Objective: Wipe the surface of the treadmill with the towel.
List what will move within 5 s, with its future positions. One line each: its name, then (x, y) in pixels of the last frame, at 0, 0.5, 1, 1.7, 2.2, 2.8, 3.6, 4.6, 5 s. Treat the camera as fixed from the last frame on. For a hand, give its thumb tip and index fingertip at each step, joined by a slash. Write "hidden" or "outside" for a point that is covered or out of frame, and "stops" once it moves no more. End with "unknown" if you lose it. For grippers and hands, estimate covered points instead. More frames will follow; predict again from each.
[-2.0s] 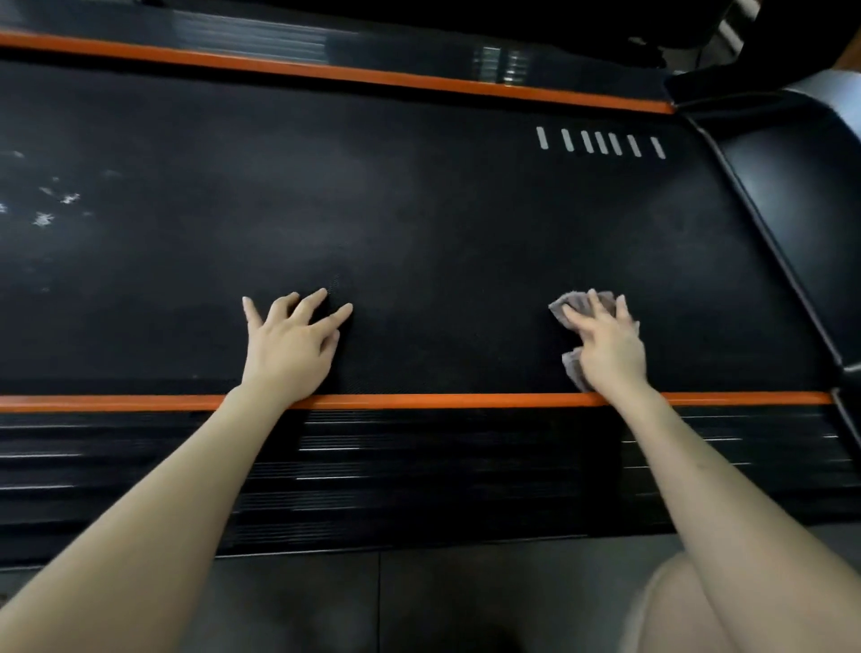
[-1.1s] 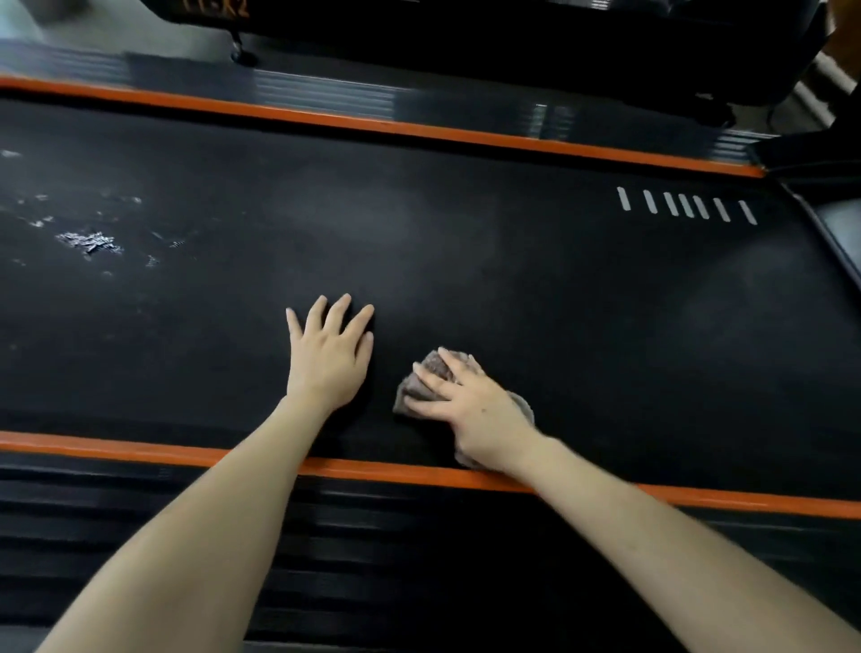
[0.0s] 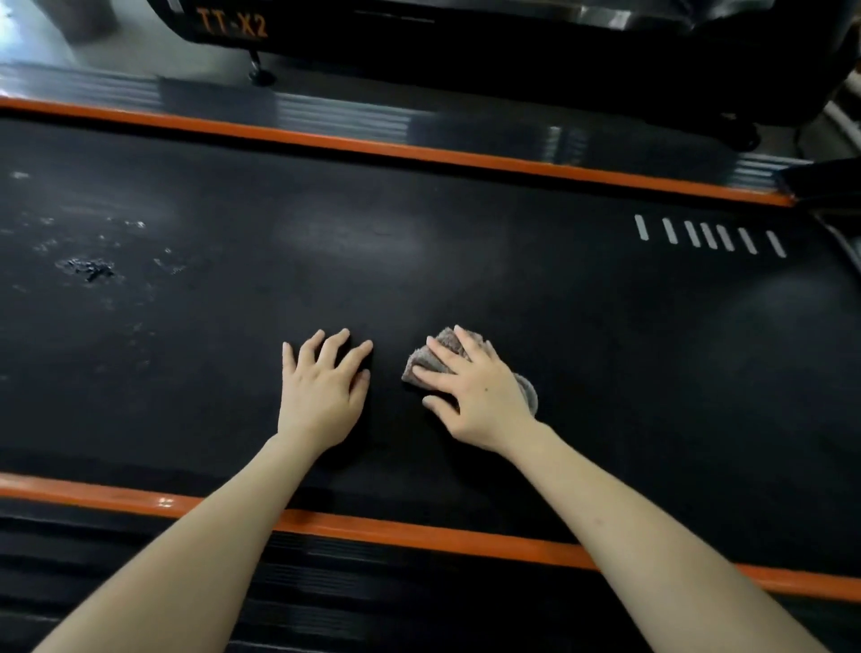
gray towel: (457, 369) (516, 287) (479, 269) (566, 296) (545, 239) (475, 218) (521, 211) (691, 380) (521, 405)
left hand: (363, 368)/(365, 340) (388, 298)/(388, 274) (389, 297)/(390, 272) (390, 291)/(389, 269) (410, 264)/(406, 240) (403, 263)/(397, 236) (402, 264)/(397, 237) (396, 265)/(394, 240) (429, 279)/(431, 253)
right hand: (426, 396)/(414, 366) (507, 310)/(484, 269) (489, 289)/(451, 271) (554, 307)/(539, 278) (531, 243)/(526, 208) (463, 228)/(440, 204) (509, 217)/(502, 181) (676, 406)/(638, 360) (506, 408)/(474, 388)

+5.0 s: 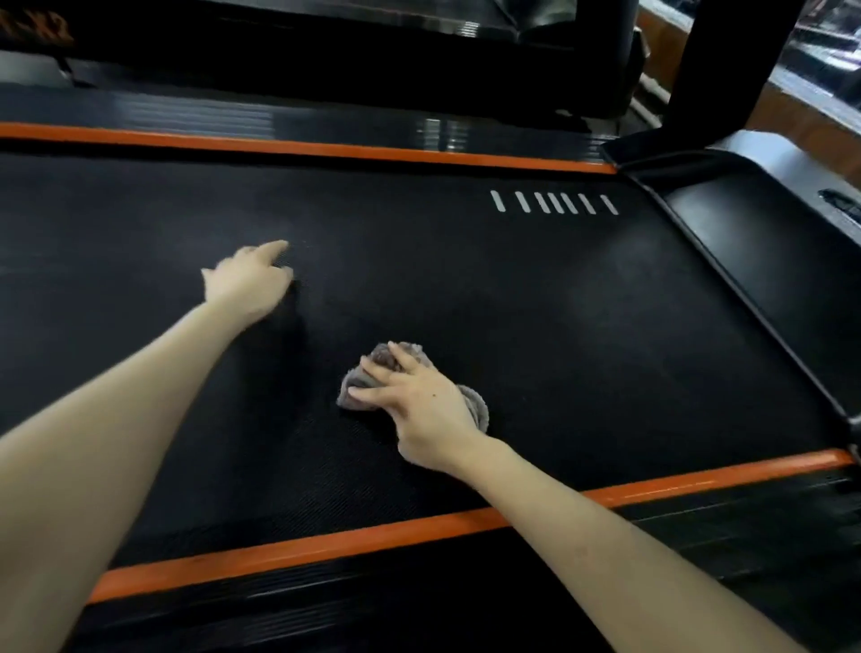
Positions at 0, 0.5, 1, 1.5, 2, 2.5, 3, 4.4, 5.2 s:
gray towel: (401, 384) (435, 401) (378, 385) (347, 394) (341, 444) (298, 458) (276, 446) (283, 234) (255, 233)
left hand: (283, 270)/(285, 243) (383, 342)/(391, 311) (363, 332)/(336, 338) (298, 345)/(275, 334) (276, 400)/(258, 377) (129, 384)/(131, 367) (102, 302)/(96, 270) (99, 309)/(101, 275) (127, 270)/(124, 244)
right hand: (385, 391)/(348, 377) (423, 326)/(376, 334) (376, 417)/(390, 335) (405, 380)/(400, 375) (380, 383)/(373, 352) (285, 503)/(241, 476) (249, 480)/(236, 458) (254, 223)/(253, 214) (211, 238)/(206, 229)

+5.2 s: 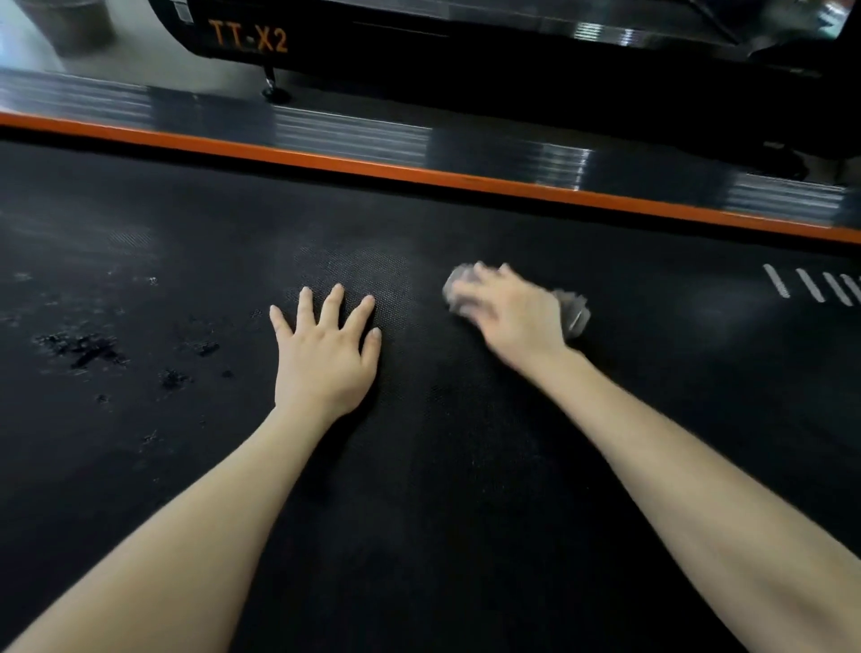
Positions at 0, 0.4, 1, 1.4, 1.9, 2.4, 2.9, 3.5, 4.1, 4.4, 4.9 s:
gray towel: (509, 302) (513, 286) (414, 249) (591, 250) (466, 224) (466, 338) (547, 502) (534, 547) (461, 624) (468, 590) (607, 552)
left hand: (374, 327)/(366, 293) (370, 326)/(365, 294) (361, 325)/(366, 291) (364, 328)/(366, 292) (364, 326)/(366, 290) (361, 328)/(363, 293) (362, 329)/(364, 294) (322, 481)/(326, 419) stops
right hand: (461, 301)/(452, 287) (472, 272)/(462, 265) (371, 252)/(361, 245) (567, 219)/(585, 212) (430, 223)/(424, 206) (435, 354)/(414, 331) (516, 518)/(476, 490) (536, 561)/(481, 527) outside/(367, 579) (512, 627)/(564, 604) (552, 567)/(585, 514)

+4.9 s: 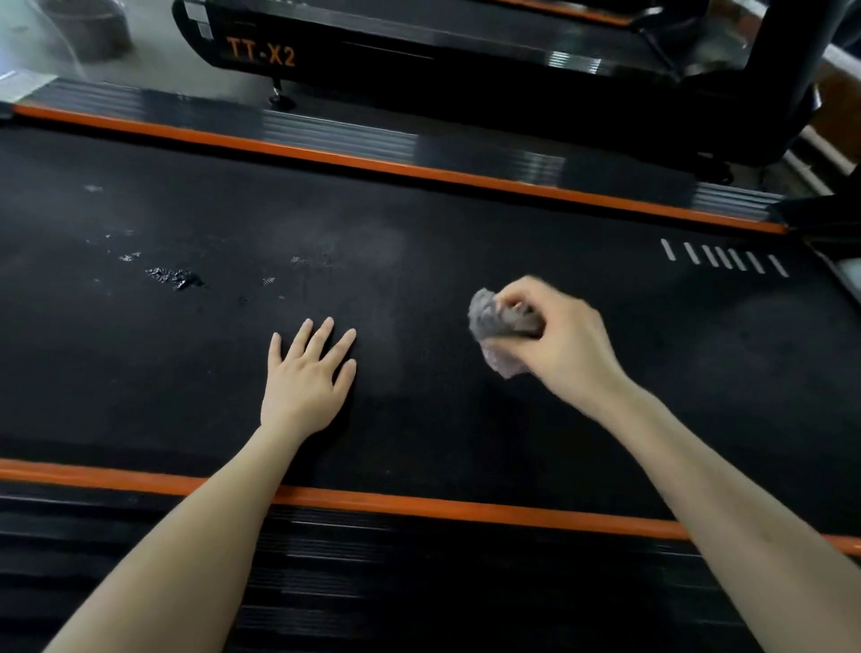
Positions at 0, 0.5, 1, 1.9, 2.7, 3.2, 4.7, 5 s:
gray towel: (503, 331) (462, 407) (445, 411) (397, 446) (419, 318) (386, 362) (367, 385) (475, 371)
left hand: (350, 359)/(348, 326) (350, 359)/(349, 326) (350, 357)/(349, 327) (339, 358)/(350, 327) (325, 334)/(334, 306) (308, 312)/(314, 288) (303, 296)/(307, 271) (307, 320)/(301, 294)
right hand: (480, 343)/(493, 314) (438, 383)/(444, 366) (435, 440)/(425, 388) (385, 461)/(367, 440) (420, 320)/(407, 301) (379, 369)/(368, 363) (360, 390)/(346, 405) (474, 392)/(450, 374)

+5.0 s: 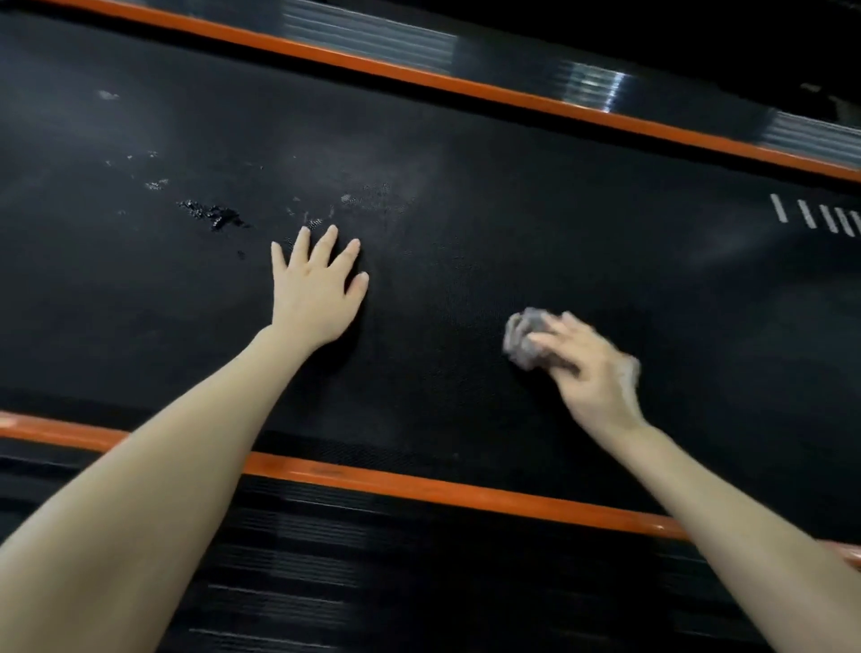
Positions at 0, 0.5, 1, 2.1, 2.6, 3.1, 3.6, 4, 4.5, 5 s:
gray towel: (554, 347) (484, 214) (441, 146) (585, 326) (595, 440) (406, 394) (318, 310) (307, 306) outside hidden
left hand: (361, 273)/(353, 242) (358, 253)/(345, 218) (356, 251)/(346, 212) (372, 238)/(359, 216) (358, 238)/(360, 235) (332, 308)/(321, 321) (176, 331)/(197, 308) outside unknown
right hand: (550, 370)/(525, 348) (469, 214)/(452, 206) (432, 147)/(416, 132) (575, 342)/(556, 319) (596, 463)/(572, 441) (398, 405)/(369, 386) (314, 321)/(289, 300) (310, 320)/(296, 302) outside unknown

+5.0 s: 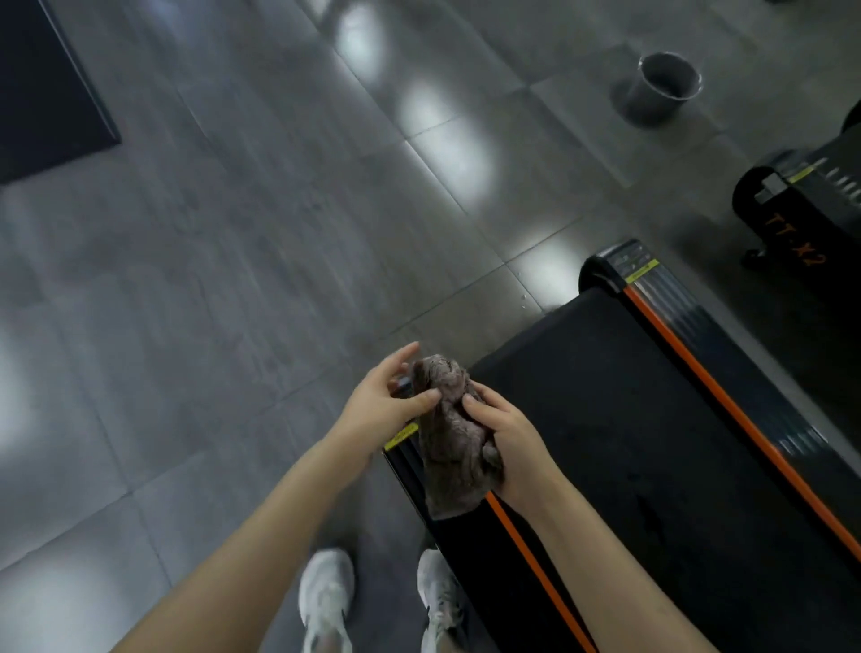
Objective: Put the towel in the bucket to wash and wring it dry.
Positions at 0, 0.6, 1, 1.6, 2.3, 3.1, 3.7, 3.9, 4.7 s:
gray towel: (453, 438) (341, 146) outside outside outside (656, 89) (673, 77) (670, 82) (665, 78)
left hand: (440, 391)/(424, 343) (324, 97)/(310, 85) outside outside outside (683, 61)/(686, 67) (664, 72)/(673, 73) (661, 77)/(665, 72) (677, 67)/(673, 83)
right hand: (459, 398)/(442, 382) (373, 134)/(379, 127) (497, 16)/(508, 16) outside outside (655, 87)/(663, 79) (681, 63)/(682, 67) (682, 75)/(683, 79) (680, 62)/(676, 65)

